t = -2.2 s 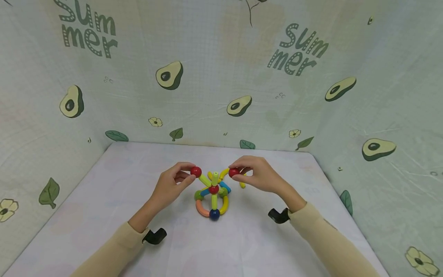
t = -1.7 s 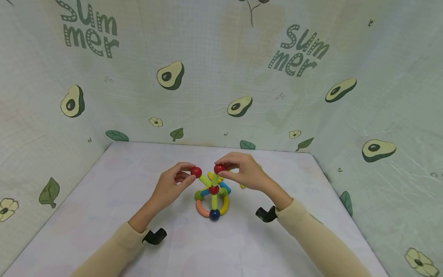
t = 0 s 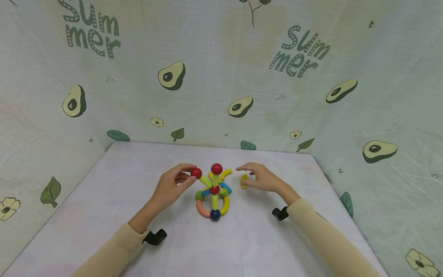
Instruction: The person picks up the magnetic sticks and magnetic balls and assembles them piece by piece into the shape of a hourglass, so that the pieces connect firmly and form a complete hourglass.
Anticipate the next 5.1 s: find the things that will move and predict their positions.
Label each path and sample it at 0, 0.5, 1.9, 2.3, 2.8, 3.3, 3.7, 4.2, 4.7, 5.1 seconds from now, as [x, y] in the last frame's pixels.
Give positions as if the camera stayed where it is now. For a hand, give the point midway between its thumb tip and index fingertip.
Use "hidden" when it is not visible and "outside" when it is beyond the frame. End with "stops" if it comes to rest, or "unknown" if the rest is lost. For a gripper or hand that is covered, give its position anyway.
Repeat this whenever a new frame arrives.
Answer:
yellow curved magnetic stick: [244, 181] [244, 182] [247, 185] [239, 169] [225, 151] [217, 149] [214, 149] [213, 156] [211, 159] [210, 164]
right hand: [240, 178] [242, 186] [248, 187] [240, 173] [225, 155] [217, 153] [214, 153] [213, 158] [211, 162] [209, 166]

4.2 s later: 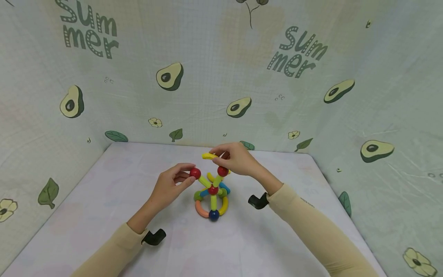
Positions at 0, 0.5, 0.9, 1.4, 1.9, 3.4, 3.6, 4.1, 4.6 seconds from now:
red magnetic ball: [223, 171] [223, 171] [223, 171] [223, 169] [223, 166] [209, 164] stops
yellow curved magnetic stick: [211, 156] [210, 159] [208, 164] [208, 164] [208, 163] [196, 171] stops
right hand: [211, 158] [209, 163] [208, 166] [209, 168] [218, 168] [208, 166] [209, 165] [224, 168] [225, 181]

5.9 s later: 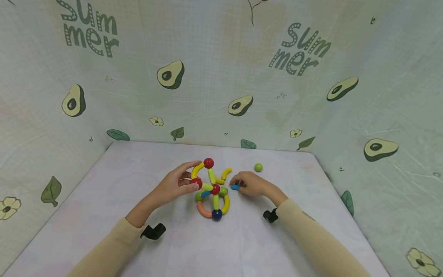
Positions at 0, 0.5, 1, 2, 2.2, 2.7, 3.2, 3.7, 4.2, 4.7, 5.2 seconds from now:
red magnetic ball: [208, 163] [209, 163] [209, 163] [204, 162] [204, 162] [200, 160] stops
blue magnetic stick: [237, 187] [242, 188] [232, 180] [214, 177] [211, 178] [209, 175] stops
left hand: [200, 176] [200, 176] [200, 176] [194, 174] stops
right hand: [235, 189] [240, 189] [232, 182] [213, 178] [211, 179] [210, 175] [210, 175] [237, 167] [256, 164] [261, 170] [260, 172]

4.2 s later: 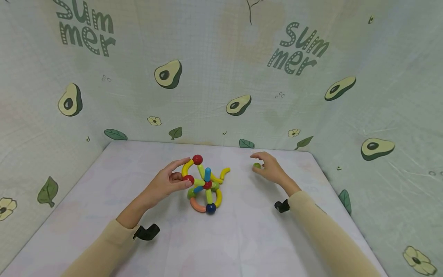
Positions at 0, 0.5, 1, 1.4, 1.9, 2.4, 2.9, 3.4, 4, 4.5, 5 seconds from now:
green magnetic ball: [257, 166] [257, 167] [257, 169] [253, 170] [234, 164] [214, 163] [207, 165] stops
right hand: [254, 163] [259, 169] [259, 172] [254, 171] [235, 166] [215, 167] [207, 168] [208, 168] [216, 167] [223, 169] [224, 176]

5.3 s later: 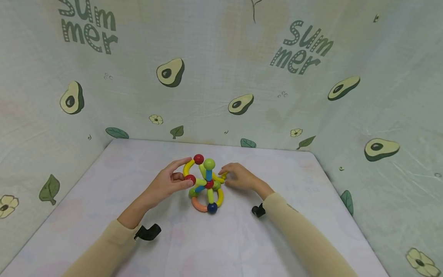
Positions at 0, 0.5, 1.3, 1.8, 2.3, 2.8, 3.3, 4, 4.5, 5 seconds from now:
yellow curved magnetic stick: [226, 174] [227, 178] [237, 184] [239, 188] [240, 181] [238, 166] [232, 160] [224, 150] [217, 148] [216, 146]
yellow curved magnetic stick: [217, 178] [217, 178] [223, 184] [226, 187] [229, 186] stops
right hand: [223, 181] [224, 183] [233, 188] [236, 191] [239, 185] [237, 169] [231, 158] [222, 147] [216, 145] [214, 145]

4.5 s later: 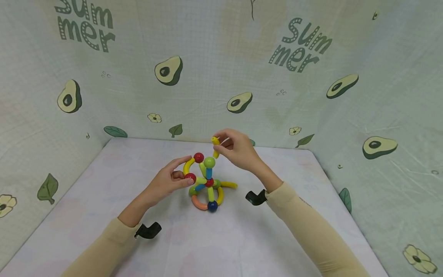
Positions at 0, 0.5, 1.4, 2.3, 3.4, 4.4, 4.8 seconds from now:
yellow curved magnetic stick: [187, 165] [187, 165] [187, 165] [188, 166] [188, 171] stops
green magnetic ball: [210, 162] [209, 162] [221, 163] [223, 164] [222, 160] stops
yellow curved magnetic stick: [216, 146] [214, 145] [215, 147] [212, 154] [209, 154] stops
right hand: [214, 144] [213, 144] [214, 147] [210, 154] [214, 158] stops

